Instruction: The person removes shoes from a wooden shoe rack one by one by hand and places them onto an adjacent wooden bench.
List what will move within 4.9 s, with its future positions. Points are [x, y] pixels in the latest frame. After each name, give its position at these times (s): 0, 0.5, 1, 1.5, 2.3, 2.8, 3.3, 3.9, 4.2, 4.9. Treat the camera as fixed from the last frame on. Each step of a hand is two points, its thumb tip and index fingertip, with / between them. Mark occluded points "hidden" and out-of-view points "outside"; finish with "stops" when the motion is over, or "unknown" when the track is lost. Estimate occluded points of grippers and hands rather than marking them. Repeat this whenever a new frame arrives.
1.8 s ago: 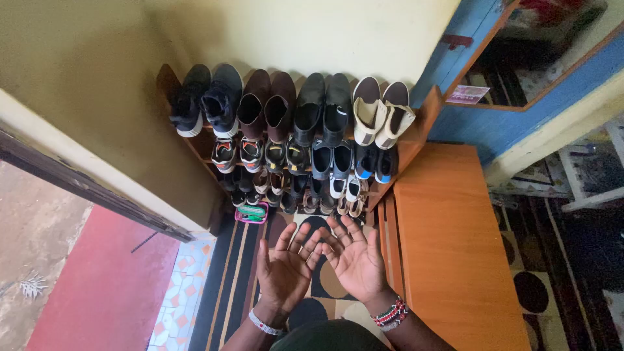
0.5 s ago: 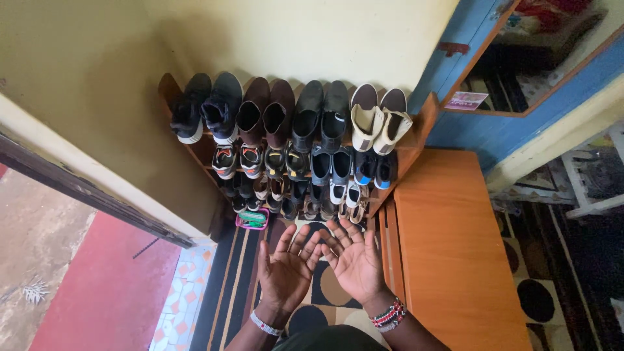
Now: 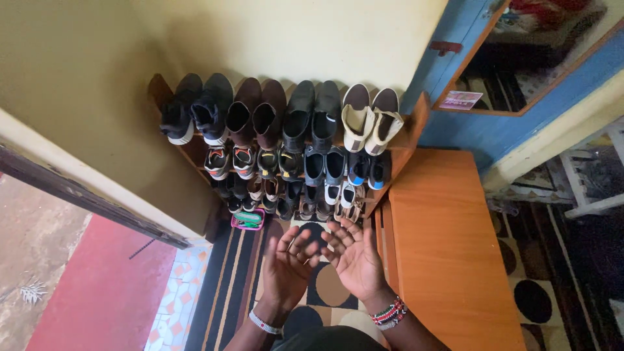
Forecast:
brown and cream high-top sneaker: [384, 121] [384, 121] [384, 121] [384, 121] [381, 128] [397, 138] [412, 171] [426, 222] [438, 275] [489, 346]
left hand: [273, 238]/[295, 230] [334, 245]/[340, 242] [363, 232]/[367, 229] [381, 176]/[375, 158] [386, 163]/[372, 154] [387, 173]/[379, 175] [386, 201]/[382, 200] [396, 241]/[394, 234] [411, 288]/[404, 284] outside/[448, 347]
right hand: [371, 230]/[343, 222] [400, 228]/[387, 231] [402, 206]/[394, 208] [382, 165]/[382, 163] [378, 159]/[372, 163] [392, 179]/[394, 169] [393, 213]/[402, 196] [386, 256]/[392, 254] [398, 300]/[406, 298] outside

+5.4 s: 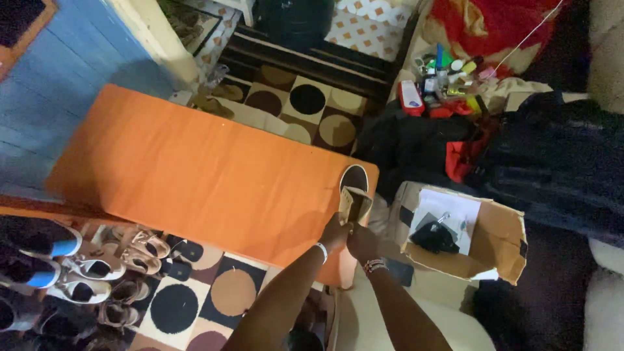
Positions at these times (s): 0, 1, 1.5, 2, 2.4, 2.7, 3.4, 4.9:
brown and cream high-top sneaker: [354, 196] [387, 231] stops
left hand: [351, 222]/[346, 216] outside outside outside outside outside outside outside
right hand: [347, 229]/[348, 222] outside/[205, 348] outside outside outside outside outside outside

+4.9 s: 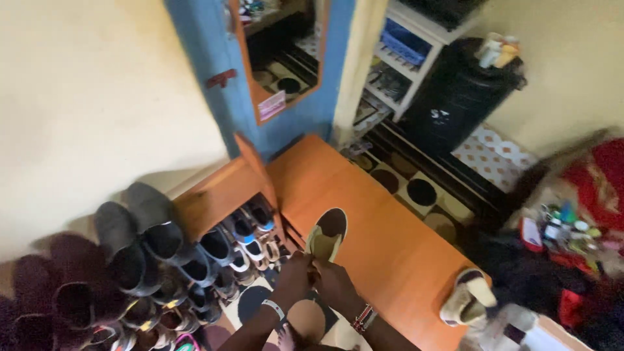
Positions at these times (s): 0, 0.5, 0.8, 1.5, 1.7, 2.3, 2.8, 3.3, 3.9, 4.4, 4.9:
brown and cream high-top sneaker: [467, 297] [467, 297] [467, 297] [460, 254] [458, 254] [461, 248] [482, 272] stops
brown and cream high-top sneaker: [327, 237] [409, 259] [440, 243] [435, 239] [438, 239] [440, 234] [456, 260] stops
left hand: [312, 272]/[314, 261] [394, 283]/[392, 273] [427, 272]/[427, 266] [423, 258]/[425, 255] [423, 259]/[425, 257] [429, 254]/[430, 252] [436, 264]/[427, 254] [407, 255]/[397, 248] [306, 284]/[306, 280] [240, 279]/[237, 274] [203, 256]/[210, 256]
right hand: [311, 273]/[310, 266] [399, 276]/[403, 274] [429, 274]/[430, 263] [432, 272]/[444, 266] [434, 272]/[446, 266] [447, 269]/[453, 255] [440, 270]/[455, 263] [415, 258]/[425, 243] [325, 266]/[323, 260] [247, 270]/[247, 263] [210, 263]/[210, 243]

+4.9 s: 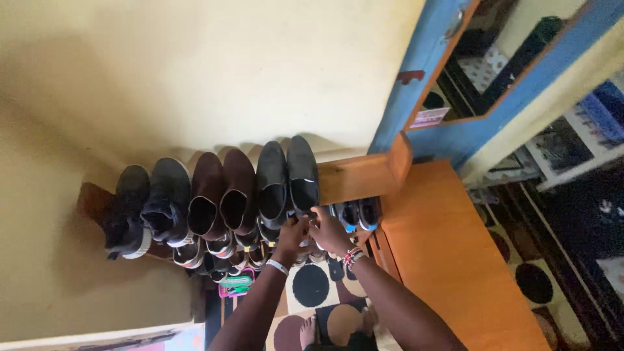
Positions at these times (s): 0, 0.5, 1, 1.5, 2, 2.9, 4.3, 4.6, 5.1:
black leather loafer: [303, 175] [297, 175] [321, 181] [352, 201] [393, 275] [508, 319] [527, 313] [521, 336] [521, 336]
left hand: [305, 218]/[307, 220] [298, 211]/[298, 210] [305, 223]/[298, 218] [333, 238]/[325, 234] [374, 277]/[371, 278] [486, 337]/[489, 329] [496, 333]/[511, 326] [513, 336]/[521, 319] [470, 296]/[468, 287]
right hand: [309, 226]/[313, 209] [306, 230]/[304, 213] [313, 238]/[312, 227] [336, 251]/[343, 241] [376, 284]/[389, 276] [474, 341]/[485, 337] [486, 331]/[490, 326] [499, 327]/[496, 319] [475, 292]/[467, 287]

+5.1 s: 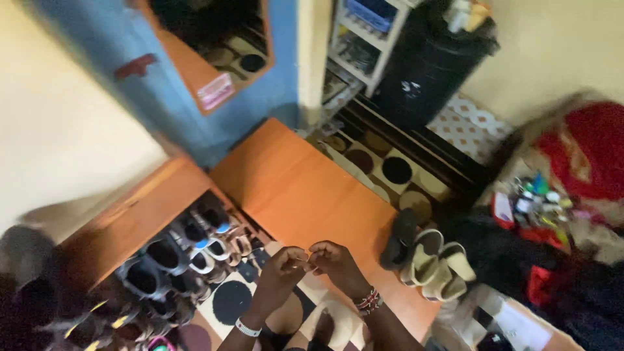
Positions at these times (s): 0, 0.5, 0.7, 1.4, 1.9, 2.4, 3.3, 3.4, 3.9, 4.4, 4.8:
black leather loafer: [34, 273] [34, 273] [34, 273] [70, 265] [74, 267] [98, 267] [259, 283] [274, 262] [333, 218] [365, 205] [369, 206]
left hand: [305, 268]/[304, 258] [191, 315]/[194, 304] [151, 330]/[148, 320] [121, 316]/[96, 305] [115, 314]/[111, 306] [141, 321]/[145, 313] [258, 309]/[257, 282] [273, 296]/[273, 275] [326, 251]/[320, 243] [356, 233]/[351, 224] [360, 227]/[358, 219]
right hand: [316, 256]/[311, 253] [233, 267]/[232, 265] [189, 282]/[190, 279] [124, 316]/[107, 287] [126, 310]/[115, 297] [148, 314]/[147, 310] [263, 315]/[270, 295] [279, 304]/[285, 285] [330, 264]/[332, 259] [358, 249]/[362, 231] [368, 240]/[373, 225]

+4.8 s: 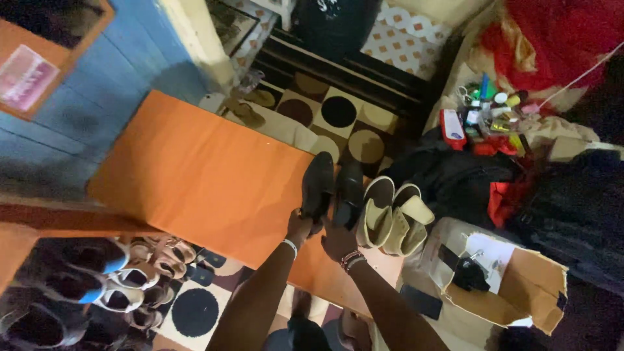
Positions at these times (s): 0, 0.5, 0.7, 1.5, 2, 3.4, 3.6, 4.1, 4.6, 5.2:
black leather loafer: [348, 196] [344, 194] [344, 193] [352, 191] [368, 202] [368, 202] hidden hidden hidden hidden
black leather loafer: [317, 189] [319, 188] [319, 185] [327, 185] [349, 209] [349, 209] hidden hidden hidden hidden
left hand: [311, 219]/[308, 208] [311, 222]/[311, 205] [322, 220]/[311, 202] [320, 217]/[315, 201] [295, 243]/[287, 226] outside outside outside outside outside
right hand: [323, 239]/[325, 217] [333, 229]/[326, 226] [338, 230]/[325, 223] [334, 223]/[337, 213] [342, 239]/[340, 232] outside outside outside outside outside

